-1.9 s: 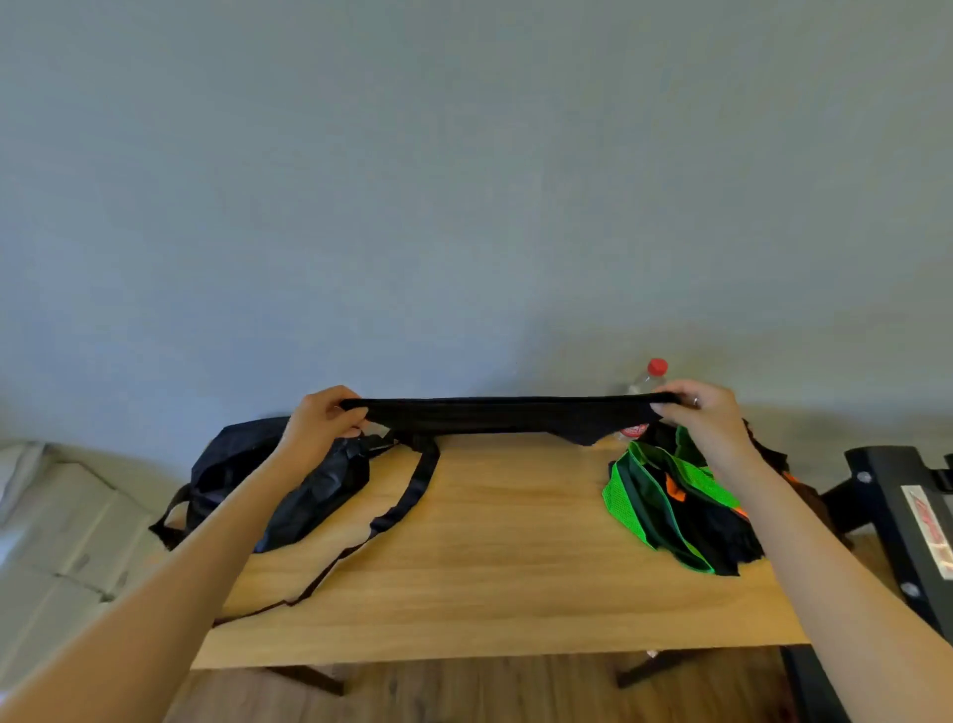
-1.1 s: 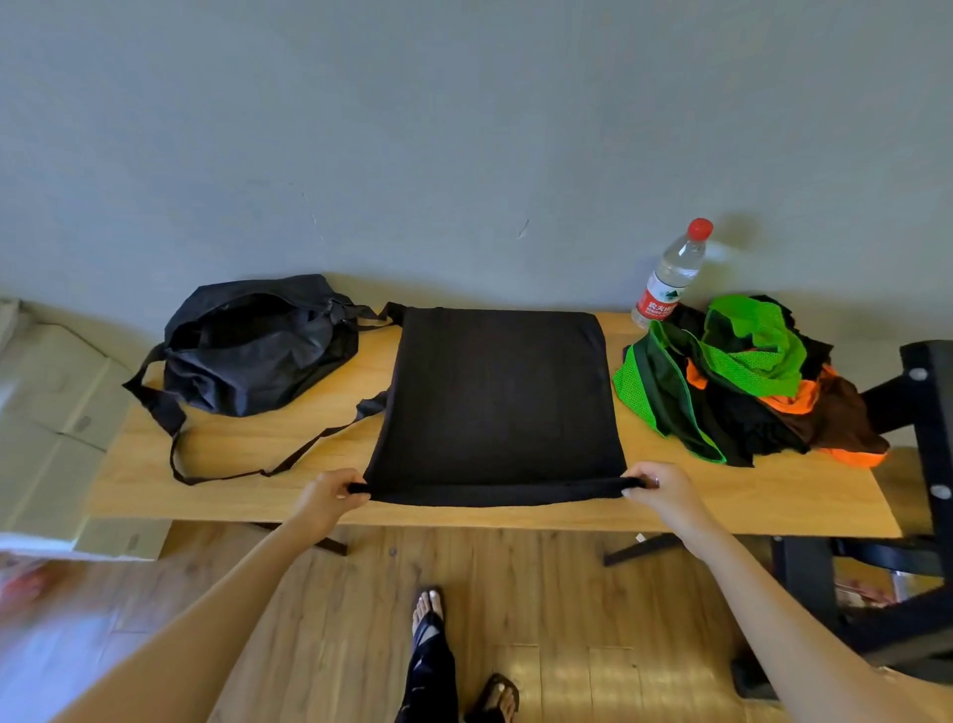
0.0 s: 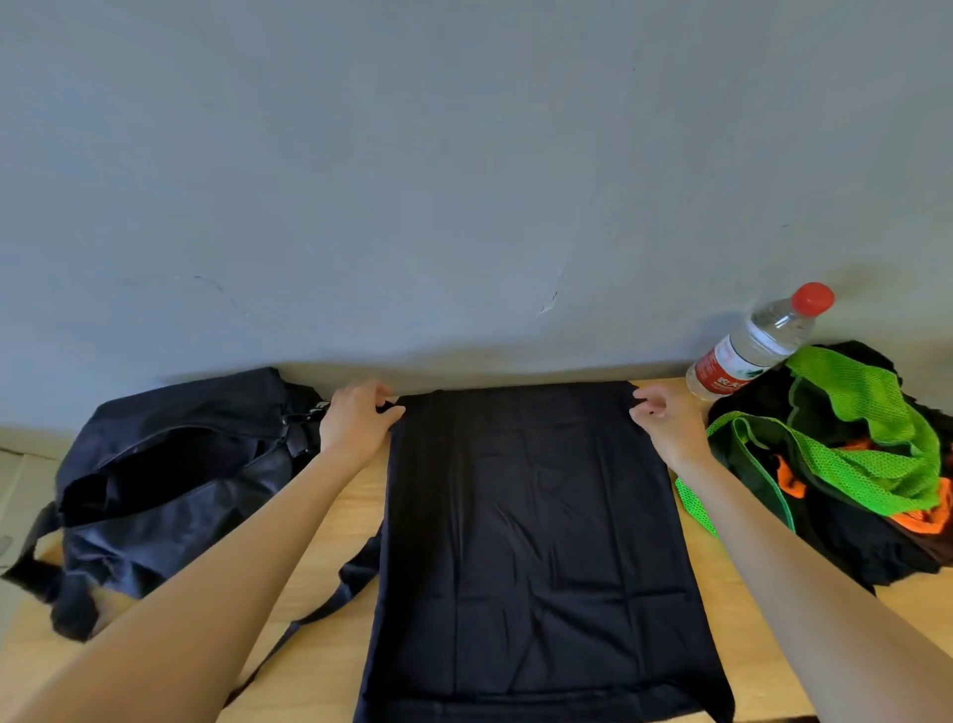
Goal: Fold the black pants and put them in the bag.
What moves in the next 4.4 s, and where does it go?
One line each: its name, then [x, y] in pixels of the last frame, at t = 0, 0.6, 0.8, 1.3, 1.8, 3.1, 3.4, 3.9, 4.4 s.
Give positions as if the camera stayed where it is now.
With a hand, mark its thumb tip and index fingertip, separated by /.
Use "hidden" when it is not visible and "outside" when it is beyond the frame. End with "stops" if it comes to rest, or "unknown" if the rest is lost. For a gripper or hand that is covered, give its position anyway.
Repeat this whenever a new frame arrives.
black pants: [536, 549] [528, 537] [528, 533] [526, 523] [566, 489] [611, 467] [599, 563] [578, 699] [579, 711]
left hand: [397, 403]/[386, 394] [406, 415]/[392, 420] [399, 412]/[387, 416] [372, 393]/[368, 370] [338, 389]/[353, 358] [293, 518]/[310, 507] [321, 675]/[340, 659] outside outside
right hand: [634, 412]/[633, 397] [628, 401]/[636, 398] [629, 391]/[633, 389] [672, 371]/[678, 342] [779, 335]/[772, 328] [925, 411]/[911, 407] [878, 556]/[877, 565] outside [829, 704]/[814, 697]

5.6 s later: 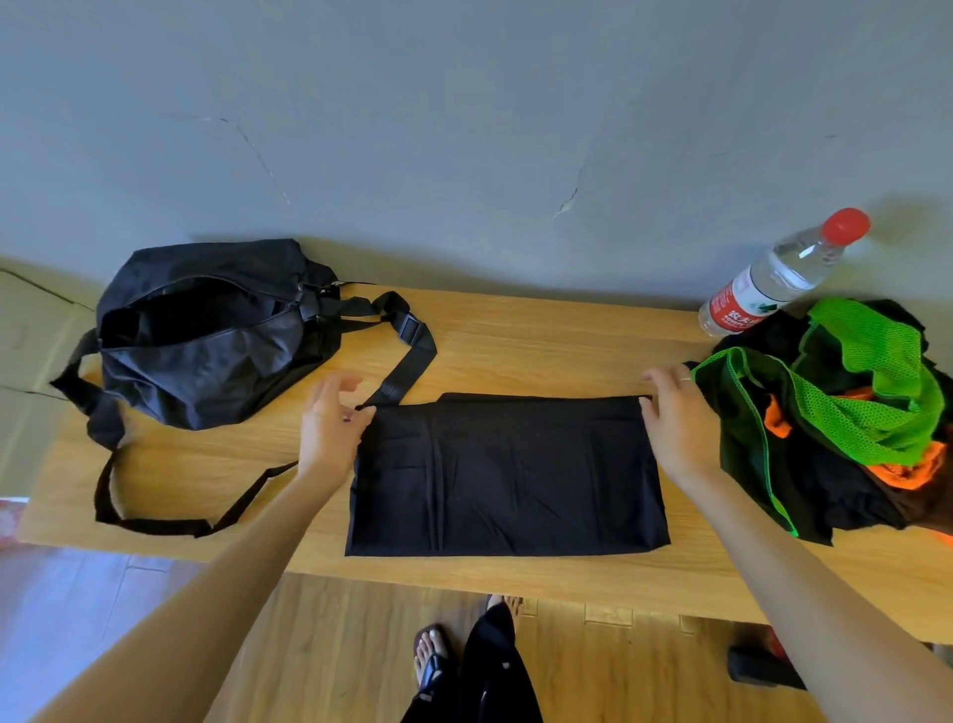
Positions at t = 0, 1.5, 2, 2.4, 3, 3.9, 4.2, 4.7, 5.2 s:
black pants: [508, 476] [506, 474] [509, 462] [518, 461] [530, 449] [520, 460] [512, 458] [515, 462] [527, 447]
left hand: [366, 407]/[360, 382] [414, 409]/[409, 406] [427, 393]/[421, 360] [497, 476]/[498, 420] [504, 452]/[496, 390] [490, 482]/[521, 425] [478, 609]/[511, 527] [456, 594]/[513, 543] [497, 535]/[531, 531]
right hand: [644, 399]/[644, 379] [599, 408]/[605, 405] [606, 407]/[613, 385] [575, 464]/[577, 416] [592, 487]/[596, 439] [563, 509]/[560, 486] [564, 589]/[557, 522] [580, 606]/[570, 544] [607, 567]/[595, 543]

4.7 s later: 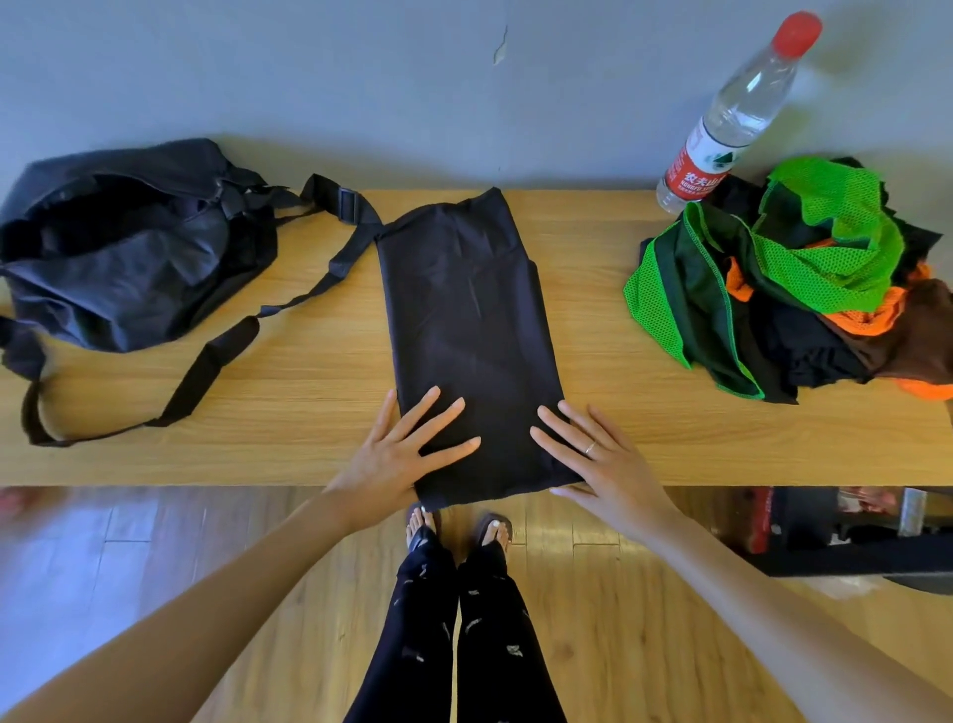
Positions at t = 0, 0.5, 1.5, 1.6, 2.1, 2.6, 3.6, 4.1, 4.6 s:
black pants: [471, 350] [477, 321] [466, 268] [468, 270] [460, 261] [465, 268] [468, 356] [475, 336] [476, 308]
left hand: [422, 491]/[474, 429] [450, 408]/[483, 397] [396, 212]/[403, 225] [394, 212]/[391, 212] [439, 336]/[451, 287] [401, 336]/[428, 299] [366, 299]/[391, 290] [401, 261]/[414, 259] [417, 250]/[422, 226]
right hand: [548, 487]/[533, 425] [570, 436]/[556, 416] [517, 198]/[525, 216] [514, 200]/[520, 201] [480, 327]/[476, 287] [541, 330]/[522, 306] [574, 288]/[579, 304] [531, 263]/[531, 269] [525, 247]/[522, 235]

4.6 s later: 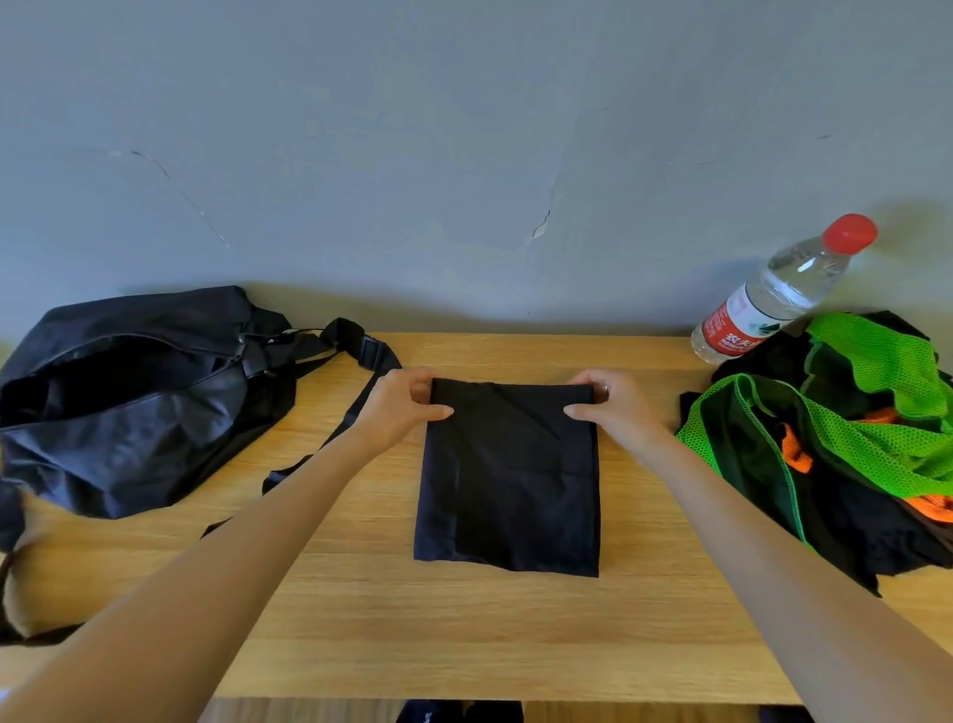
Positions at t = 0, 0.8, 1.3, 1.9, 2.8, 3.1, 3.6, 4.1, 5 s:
black pants: [511, 476] [510, 510] [509, 514] [509, 510] [502, 493] [443, 468] [162, 399] [34, 369] [106, 376]
left hand: [447, 409]/[452, 381] [413, 513]/[435, 507] [420, 507]/[435, 484] [459, 524]/[450, 439] [430, 482]/[446, 448] [382, 484]/[384, 421] [91, 432]/[90, 362] outside [54, 392]/[48, 339]
right hand: [563, 408]/[560, 396] [583, 531]/[579, 523] [585, 521]/[585, 512] [555, 522]/[581, 439] [556, 484]/[551, 461] [508, 470]/[500, 431] [245, 406]/[220, 358] [106, 375]/[87, 329] [165, 377]/[159, 327]

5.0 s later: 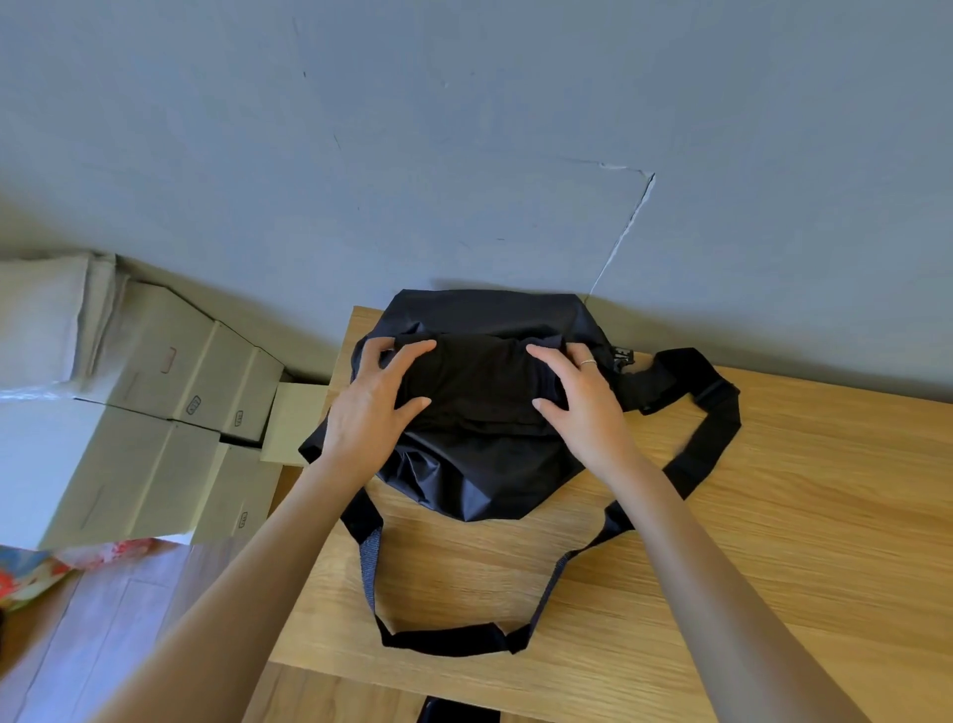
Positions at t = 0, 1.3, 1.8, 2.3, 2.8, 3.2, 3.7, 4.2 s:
black pants: [476, 385] [474, 390] [466, 391] [462, 393] [454, 395] [453, 389] [442, 383] [457, 379]
black shoulder bag: [476, 410] [482, 407] [484, 408] [483, 407] [482, 406] [476, 400] [478, 390] [486, 389]
left hand: [425, 393]/[424, 338] [528, 461]/[543, 398] [526, 467]/[541, 402] [528, 464]/[544, 406] [514, 460]/[514, 407] [503, 448]/[501, 401] [435, 465]/[449, 426] [382, 406]/[380, 377]
right hand: [533, 394]/[531, 341] [582, 378]/[575, 350] [582, 344]/[579, 316] [557, 345]/[553, 316] [540, 359]/[520, 305] [513, 332]/[505, 292] [506, 404]/[461, 368] [452, 442]/[431, 395]

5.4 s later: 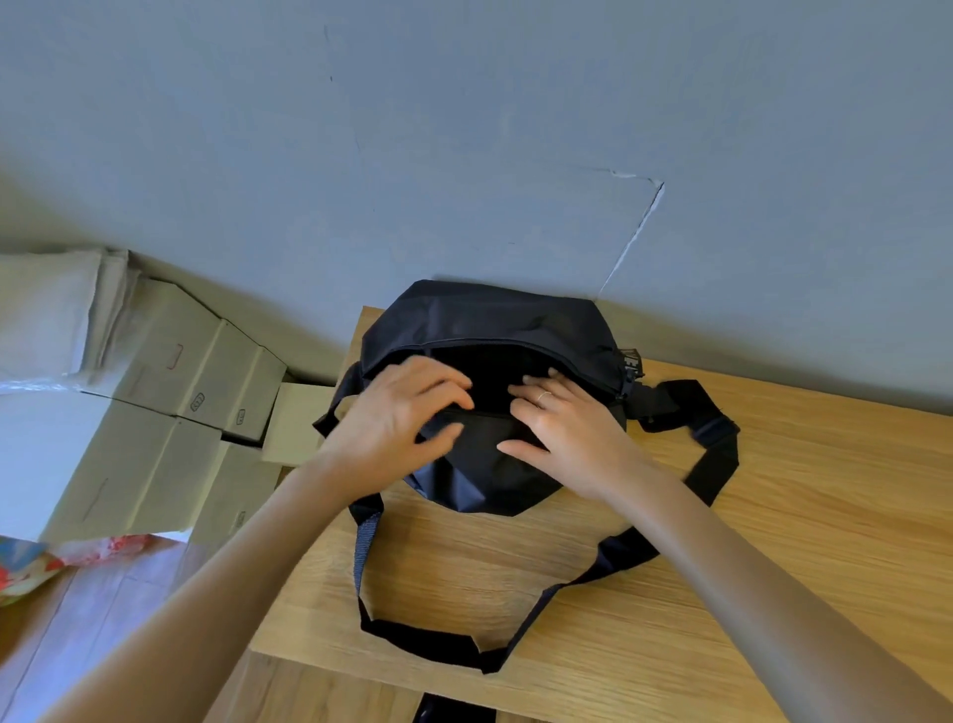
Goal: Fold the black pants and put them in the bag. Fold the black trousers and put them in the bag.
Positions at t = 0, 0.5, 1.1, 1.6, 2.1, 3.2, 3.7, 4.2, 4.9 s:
black pants: [488, 379] [510, 373] hidden hidden hidden hidden hidden hidden hidden
black shoulder bag: [491, 395] [477, 396] [420, 363] stops
left hand: [462, 422]/[470, 396] [524, 456]/[517, 394] [729, 496]/[731, 460] outside outside outside outside outside outside
right hand: [501, 441]/[511, 409] [538, 470]/[533, 392] [765, 535]/[760, 472] outside outside outside outside unknown

